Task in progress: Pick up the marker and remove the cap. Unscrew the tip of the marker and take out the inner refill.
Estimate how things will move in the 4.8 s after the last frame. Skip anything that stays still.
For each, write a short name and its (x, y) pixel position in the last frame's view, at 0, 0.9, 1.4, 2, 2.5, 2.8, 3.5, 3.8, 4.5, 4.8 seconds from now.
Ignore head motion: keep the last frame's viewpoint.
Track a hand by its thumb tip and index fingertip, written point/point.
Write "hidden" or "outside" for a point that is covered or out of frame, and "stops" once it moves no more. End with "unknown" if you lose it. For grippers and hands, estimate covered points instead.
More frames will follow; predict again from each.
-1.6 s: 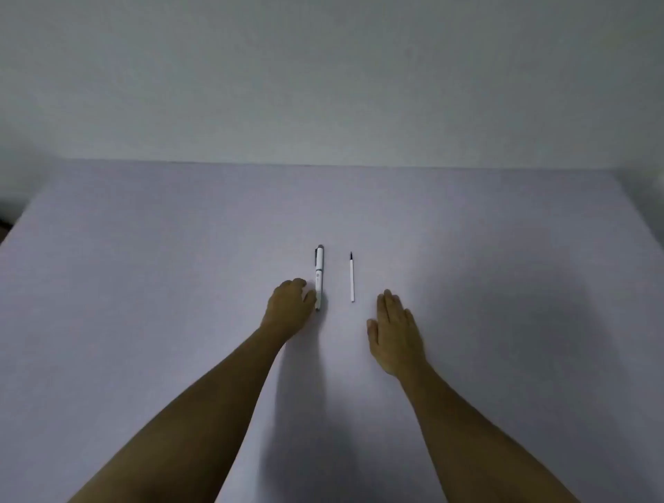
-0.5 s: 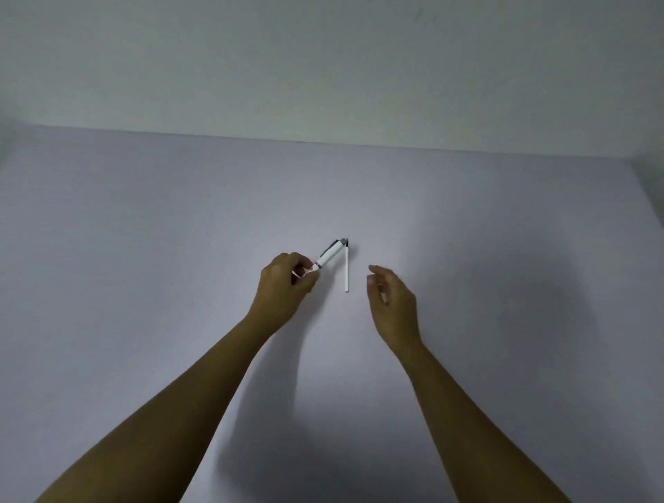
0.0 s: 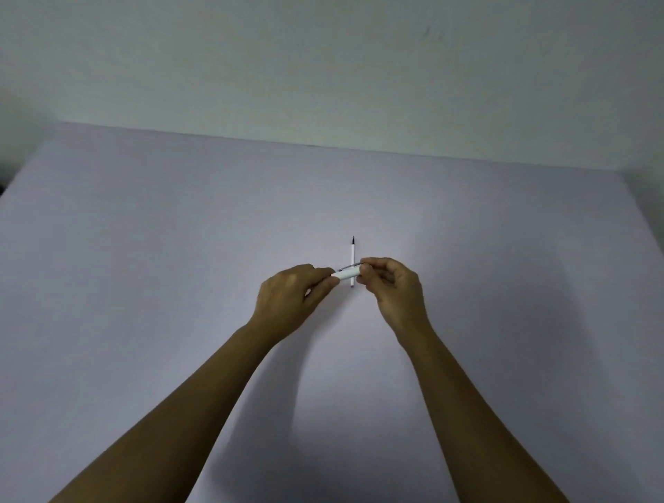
white marker barrel: (328, 278) (309, 298) (310, 296) (327, 294) (329, 303) (332, 307) (326, 305) (324, 306) (328, 303) (329, 300)
white marker cap with clip: (350, 272) (369, 301) (374, 308) stops
gray conical marker tip: hidden (329, 278) (335, 277) (356, 289) (371, 299) (372, 302) (358, 297) (359, 298) (365, 292) (367, 286)
left hand: (333, 276)/(334, 271) (311, 300)/(314, 287) (317, 298)/(316, 288) (329, 302)/(323, 294) (333, 311)/(326, 301) (334, 317)/(328, 306) (323, 312)/(328, 300) (321, 312)/(328, 300) (326, 309)/(331, 297) (328, 306)/(333, 294)
right hand: (364, 266)/(361, 260) (382, 288)/(385, 288) (382, 259)/(380, 257) (358, 291)/(354, 288) (355, 303)/(355, 290) (359, 307)/(363, 302) (360, 294)/(359, 295) (362, 288)/(363, 296) (366, 275)/(365, 287) (368, 287)/(371, 280)

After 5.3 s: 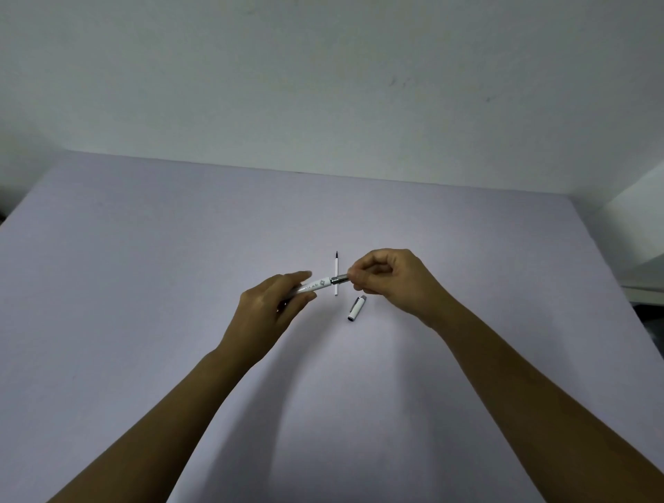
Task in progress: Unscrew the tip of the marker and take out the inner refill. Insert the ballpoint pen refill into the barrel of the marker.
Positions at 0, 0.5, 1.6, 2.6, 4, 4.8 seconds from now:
white marker barrel: (309, 287) (307, 285) (303, 293) (304, 298) (270, 283) (301, 277)
gray conical marker tip: (343, 278) (344, 265) (363, 316) hidden (360, 311) (360, 311)
black and yellowish ink refill: hidden (330, 272) (314, 262) (316, 272) (310, 266) (310, 266)
white ballpoint refill: (336, 272) (336, 272) (336, 272) (336, 272) (336, 272) (347, 227)
left hand: (310, 295)/(308, 280) (301, 297)/(305, 285) (301, 306)/(302, 305) (300, 314)/(301, 308) (269, 296)/(272, 290) (298, 287)/(299, 286)
right hand: (347, 272)/(347, 275) (350, 263)/(351, 251) (363, 307)/(371, 308) (321, 262)/(316, 256) (325, 246)/(334, 248) (353, 220)/(355, 213)

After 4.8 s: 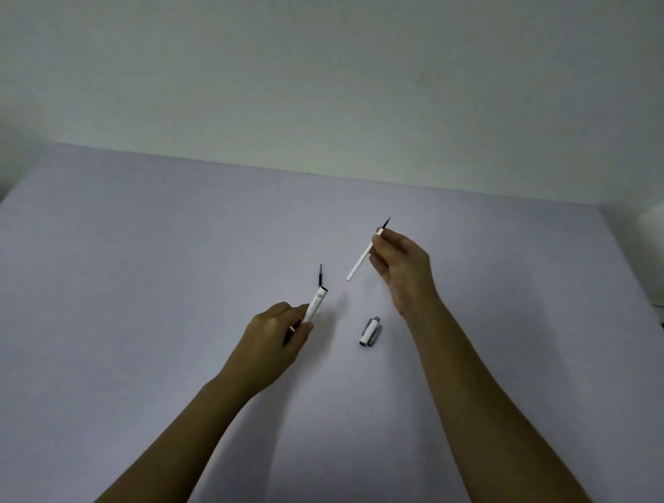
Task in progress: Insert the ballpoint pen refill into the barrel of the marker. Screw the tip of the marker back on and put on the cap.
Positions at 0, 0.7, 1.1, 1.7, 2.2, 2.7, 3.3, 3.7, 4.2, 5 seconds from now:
white marker barrel: (314, 306) (338, 305) (334, 298) (309, 317) (313, 316) (332, 309) (320, 298) (332, 302) (317, 315) (307, 310)
gray conical marker tip: (376, 335) (376, 335) (376, 335) (376, 336) (391, 334) (395, 264) (386, 290) (393, 297) (366, 311) (356, 302)
white ballpoint refill: (368, 250) (376, 269) (362, 268) (330, 290) (335, 288) (360, 284) (358, 294) (370, 299) hidden hidden
left hand: (311, 319)/(312, 317) (331, 319)/(336, 304) (323, 315)/(320, 323) (299, 334)/(294, 341) (302, 334)/(298, 338) (321, 326)/(317, 329) (298, 301)/(309, 296) (307, 309)/(323, 300) (292, 321)/(303, 313) (284, 321)/(291, 313)
right hand: (374, 240)/(377, 233) (381, 255)/(380, 246) (384, 245)/(365, 257) (381, 326)/(391, 326) (393, 319)/(389, 319) (405, 257)/(409, 244) (394, 287)/(398, 279) (397, 299)/(402, 289) (371, 294)/(375, 289) (359, 295)/(357, 297)

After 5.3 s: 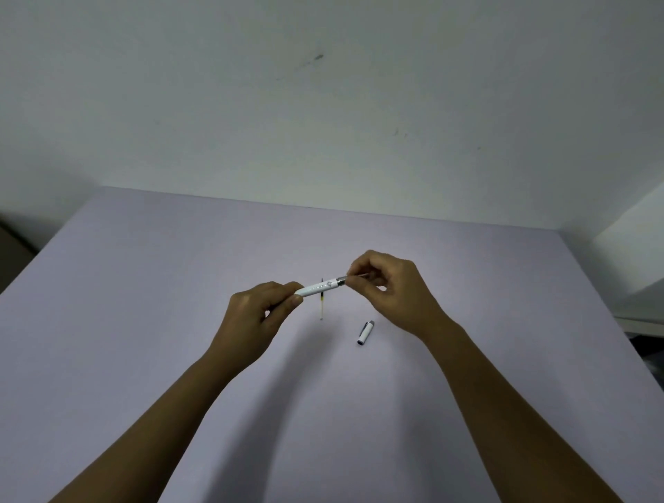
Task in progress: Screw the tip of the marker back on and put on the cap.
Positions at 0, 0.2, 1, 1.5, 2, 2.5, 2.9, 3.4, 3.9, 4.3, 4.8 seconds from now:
white marker barrel: (314, 288) (313, 285) (312, 286) (313, 291) (316, 301) (312, 299) (306, 299) (298, 293) (291, 286) (285, 290) (301, 256)
white marker cap with clip: (365, 333) (365, 333) (365, 333) (365, 333) (365, 333) (365, 333) (365, 333) (365, 333) (365, 333) (366, 329) (361, 234)
gray conical marker tip: (349, 279) (350, 272) (350, 273) (351, 281) (348, 292) (344, 290) (344, 288) (338, 279) (328, 273) (319, 277) (333, 240)
left hand: (297, 295)/(303, 292) (296, 292)/(302, 290) (294, 293)/(301, 289) (293, 299)/(301, 294) (297, 308)/(304, 303) (292, 307)/(299, 301) (285, 307)/(292, 303) (277, 302)/(283, 293) (271, 294)/(277, 285) (267, 296)/(273, 288) (285, 266)/(290, 258)
right hand: (347, 276)/(349, 276) (346, 271)/(347, 270) (347, 275)/(347, 264) (347, 286)/(343, 273) (347, 279)/(346, 280) (345, 276)/(349, 293) (337, 285)/(336, 285) (359, 260)/(346, 248) (371, 319)/(373, 318) (360, 325)/(366, 319) (373, 222)/(376, 222)

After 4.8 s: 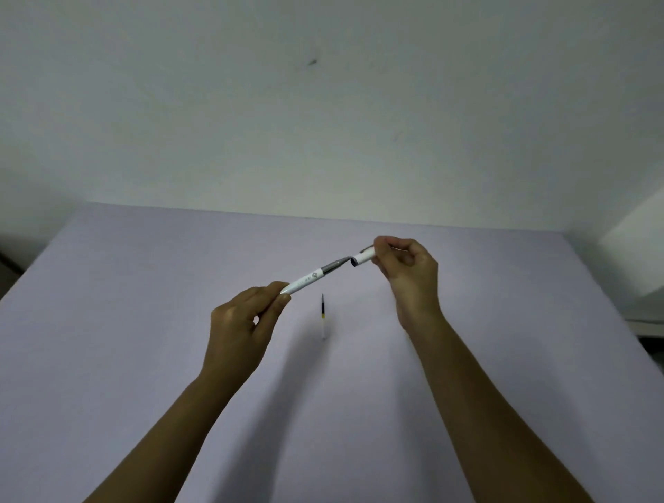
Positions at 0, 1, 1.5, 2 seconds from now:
white marker barrel: (301, 283) (308, 289) (298, 320) (299, 323)
white marker cap with clip: (365, 255) (334, 267) (303, 296) (303, 297)
left hand: (283, 296)/(288, 285) (296, 308)/(289, 308) (292, 328)/(290, 348) (294, 337)/(292, 344)
right hand: (377, 241)/(380, 241) (346, 250)/(349, 250) (350, 338)/(356, 323) (346, 355)/(355, 330)

